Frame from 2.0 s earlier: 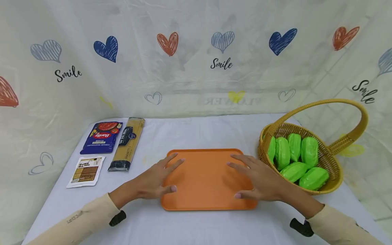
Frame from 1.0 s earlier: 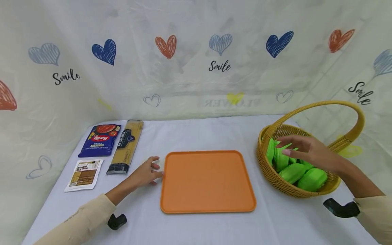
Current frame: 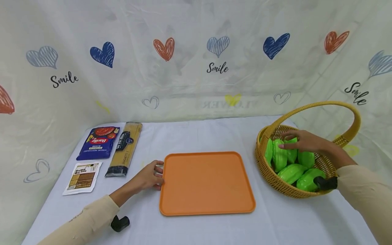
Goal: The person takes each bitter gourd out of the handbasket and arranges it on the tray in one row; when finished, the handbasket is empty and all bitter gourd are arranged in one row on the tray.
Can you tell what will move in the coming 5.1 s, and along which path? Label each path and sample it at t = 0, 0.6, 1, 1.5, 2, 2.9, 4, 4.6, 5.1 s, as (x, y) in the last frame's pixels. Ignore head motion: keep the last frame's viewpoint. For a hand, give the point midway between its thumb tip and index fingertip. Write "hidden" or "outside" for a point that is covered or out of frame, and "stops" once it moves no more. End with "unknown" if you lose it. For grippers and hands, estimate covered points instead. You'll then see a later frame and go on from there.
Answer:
green bitter gourd: (279, 156) (279, 155) (279, 155) (279, 154) (282, 146) (290, 145) (263, 166) (240, 168) (224, 172)
right hand: (286, 141) (282, 143) (281, 145) (280, 145) (286, 136) (297, 133) (268, 153) (246, 157) (229, 160)

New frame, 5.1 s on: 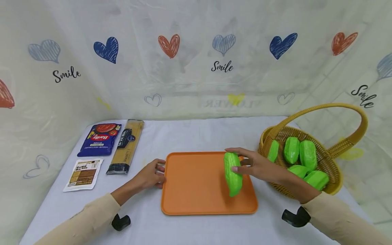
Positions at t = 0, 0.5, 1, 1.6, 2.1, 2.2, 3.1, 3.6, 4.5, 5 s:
green bitter gourd: (233, 174) (217, 173) (205, 170) (195, 168) (185, 168) (182, 168) (177, 167) stops
right hand: (234, 161) (218, 159) (206, 157) (198, 155) (187, 154) (185, 155) (181, 153) (184, 153) (205, 156) (227, 161)

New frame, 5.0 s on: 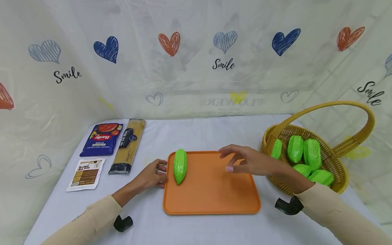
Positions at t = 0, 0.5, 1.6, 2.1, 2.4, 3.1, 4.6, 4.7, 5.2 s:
green bitter gourd: (277, 149) (277, 149) (277, 149) (277, 149) (279, 153) (281, 155) (297, 155) (297, 156) (305, 170)
right hand: (228, 161) (266, 164) (291, 138) (286, 137) (282, 139) (277, 146) (296, 141) (296, 143) (299, 153)

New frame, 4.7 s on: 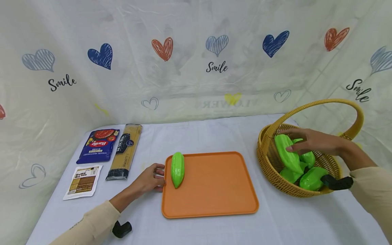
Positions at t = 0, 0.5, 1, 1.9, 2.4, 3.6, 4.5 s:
green bitter gourd: (288, 154) (295, 166) (289, 176) (254, 185) (232, 182) (209, 172) (198, 170)
right hand: (289, 141) (292, 151) (285, 161) (250, 171) (230, 168) (210, 161) (199, 159)

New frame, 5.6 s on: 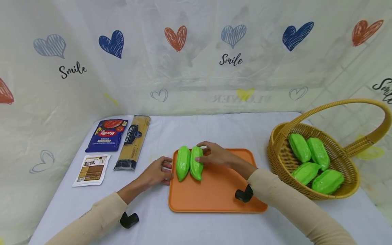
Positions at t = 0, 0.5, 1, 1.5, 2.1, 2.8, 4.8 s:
right hand: (201, 153) (200, 152) (200, 153) (205, 150) (223, 153) (267, 161) (302, 132)

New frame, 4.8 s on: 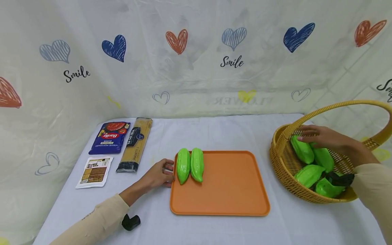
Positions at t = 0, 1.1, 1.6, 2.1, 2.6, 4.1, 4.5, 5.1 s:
green bitter gourd: (302, 149) (294, 148) (292, 148) (291, 150) (292, 148) (306, 160) (308, 174) (294, 179)
right hand: (304, 133) (299, 138) (293, 139) (293, 141) (295, 137) (308, 144) (306, 156) (294, 162)

